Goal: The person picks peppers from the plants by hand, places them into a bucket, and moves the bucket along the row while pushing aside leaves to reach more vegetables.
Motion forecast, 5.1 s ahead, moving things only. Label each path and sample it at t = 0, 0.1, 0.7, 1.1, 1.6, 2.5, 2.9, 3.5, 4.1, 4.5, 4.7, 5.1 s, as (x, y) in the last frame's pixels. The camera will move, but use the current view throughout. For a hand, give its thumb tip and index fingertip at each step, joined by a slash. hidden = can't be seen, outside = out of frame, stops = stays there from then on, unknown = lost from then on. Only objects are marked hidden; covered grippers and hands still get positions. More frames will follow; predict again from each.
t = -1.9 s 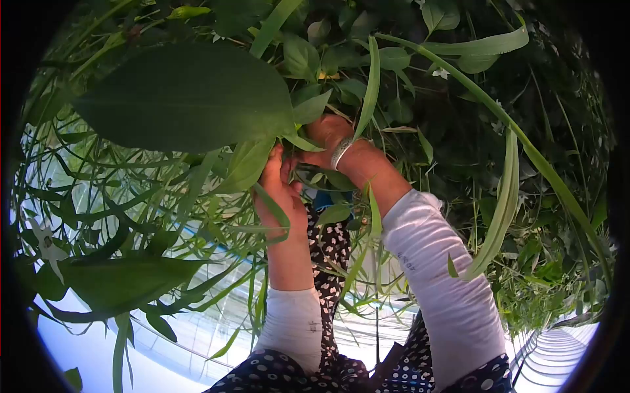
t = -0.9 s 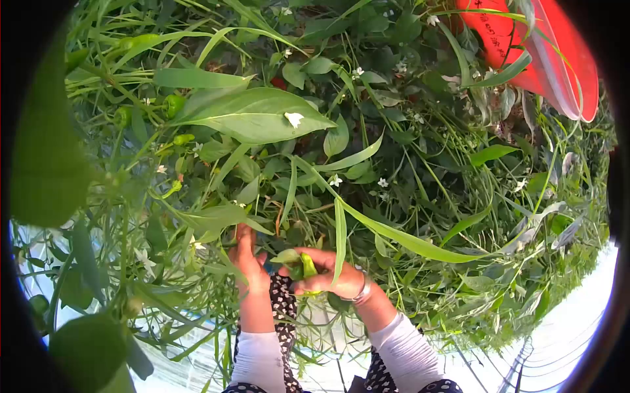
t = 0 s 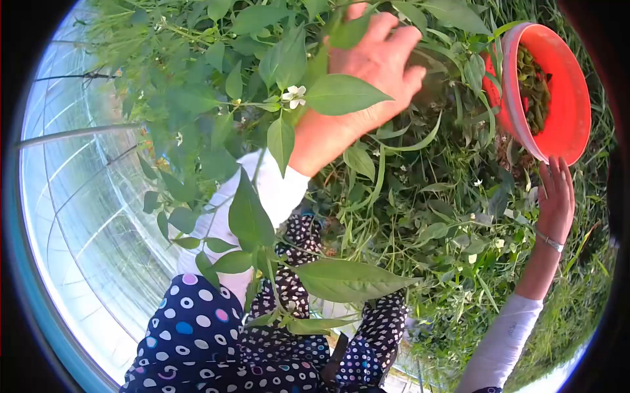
handful of green peppers: hidden hidden hidden (318, 134) (341, 122) (326, 151) (335, 151) (342, 166) (344, 144) (344, 134) hidden hidden
left hand: (411, 76)/(409, 37) (275, 20)/(246, 4) (288, 181)/(292, 180) (336, 190)/(329, 179) (342, 194)/(331, 181) (333, 192)/(345, 186) (342, 196)/(344, 188) (349, 197)/(347, 190) (349, 209)/(346, 200) (346, 206)/(344, 200) (350, 221)/(349, 216) (341, 208)/(338, 197)
right hand: (565, 174)/(562, 161) (517, 211)/(516, 192) (360, 168)/(354, 152) (324, 138)/(319, 126) (339, 135)/(332, 110) (326, 155)/(323, 142) (331, 159)/(333, 150) (344, 165)/(339, 167) (345, 125)/(341, 114) (333, 140)/(334, 136) (336, 140)/(335, 136) (318, 149)/(327, 146)

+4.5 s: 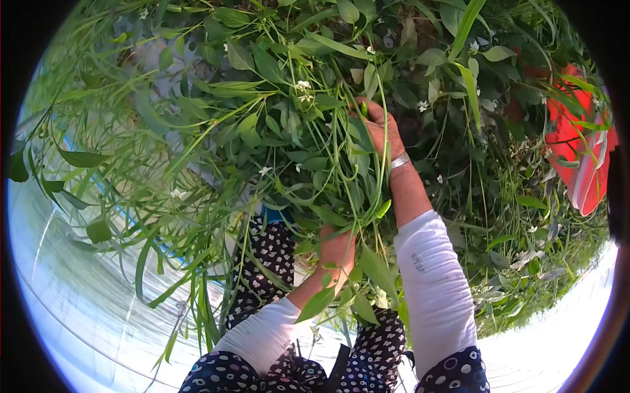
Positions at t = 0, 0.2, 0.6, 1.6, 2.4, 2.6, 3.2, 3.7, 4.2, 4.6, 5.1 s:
handful of green peppers: (361, 108) hidden hidden (410, 206) (435, 115) (390, 78) (599, 206) hidden hidden hidden hidden
left hand: (351, 221)/(346, 209) (347, 232)/(345, 224) (348, 229)/(341, 210) (311, 204)/(318, 198) (323, 209)/(327, 206) (323, 214)/(329, 207) (334, 211)/(334, 204) (362, 206)/(362, 194) (360, 221)/(362, 210) (359, 224)/(359, 216) (318, 217)/(341, 195)
right hand: (341, 117)/(341, 109) (349, 119)/(346, 111) (319, 134)/(334, 128) (432, 218)/(413, 184) (406, 125)/(411, 112) (372, 94)/(361, 44) unknown

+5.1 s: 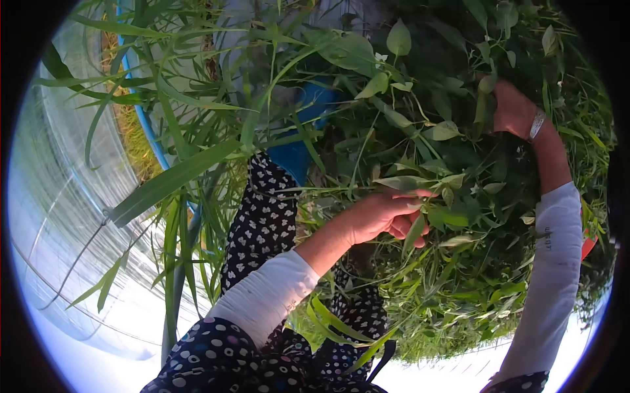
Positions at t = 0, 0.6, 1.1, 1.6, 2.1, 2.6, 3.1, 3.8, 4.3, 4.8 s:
left hand: (413, 199)/(423, 188) (362, 123)/(375, 120) (448, 240)/(453, 224) (446, 256)/(455, 243) (453, 264)/(453, 258) (468, 273)/(470, 262) (482, 283)/(486, 267) (495, 323)/(495, 306) unknown
right hand: (478, 124)/(465, 82) (484, 163)/(479, 145) (473, 171)/(465, 150) (477, 247)/(483, 230) (489, 212)/(483, 197) (540, 224)/(528, 219) (460, 100)/(439, 77) (459, 179)/(453, 170) (400, 161)/(406, 149) (415, 186)/(417, 174)

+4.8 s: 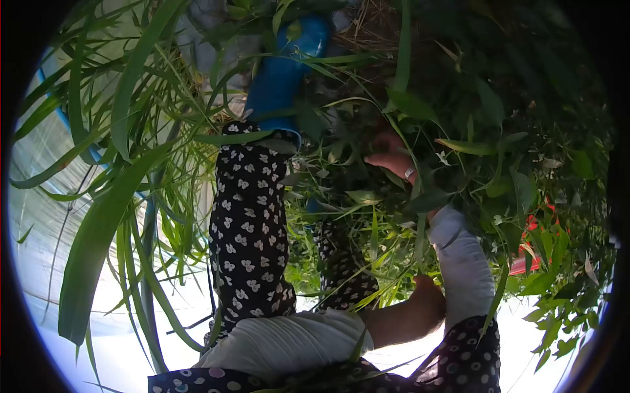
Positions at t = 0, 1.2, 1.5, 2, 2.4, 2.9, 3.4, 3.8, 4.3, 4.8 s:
handful of green peppers: hidden (516, 139) (512, 144) (505, 151) (509, 240) (490, 284) (416, 358) (401, 389) (491, 364) hidden
right hand: (368, 160)/(371, 146) (528, 144)/(519, 117) (490, 145)/(499, 119) (493, 155)/(503, 139) (499, 254)/(498, 230) (477, 293)/(486, 279) (410, 361)/(416, 358) (406, 387)/(410, 384) (491, 369)/(496, 359) (421, 353)/(421, 341)

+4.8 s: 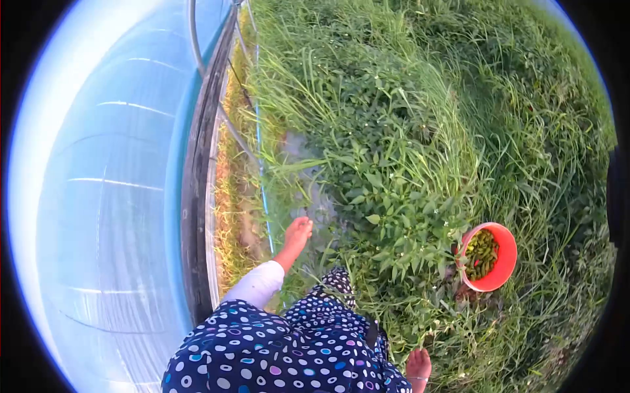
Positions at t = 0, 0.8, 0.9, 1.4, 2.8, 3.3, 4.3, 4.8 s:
left hand: (311, 222)/(306, 219) (222, 97)/(206, 109) (222, 93)/(214, 104) (217, 88)/(216, 96) (216, 94)/(216, 98) (211, 99)/(211, 104) (352, 187)/(353, 182) (372, 231)/(384, 226)
right hand: (426, 354)/(424, 349) (407, 271)/(412, 271) (404, 261)/(408, 261) (394, 256)/(397, 258) (376, 323)/(375, 321) (362, 272)/(361, 272) (412, 234)/(417, 232) (372, 247)/(381, 239)

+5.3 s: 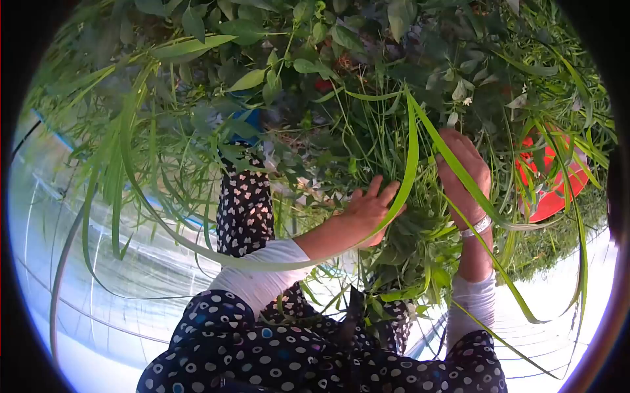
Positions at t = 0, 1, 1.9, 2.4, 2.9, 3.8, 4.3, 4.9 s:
small green pepper: hidden hidden hidden (452, 147) (485, 111) hidden hidden hidden
left hand: (378, 225)/(400, 204) (391, 192)/(392, 179) (396, 231)/(403, 207) (387, 228)/(408, 197) (389, 227)/(408, 196) (393, 225)/(410, 192) (395, 220)/(413, 191) (395, 219)/(410, 189)
right hand: (440, 160)/(437, 139) (300, 165)/(299, 145) (297, 181)/(287, 164) (446, 128)/(441, 118) (496, 96)/(488, 68) (450, 46)/(443, 27) (487, 75)/(491, 64) (515, 33)/(512, 30)

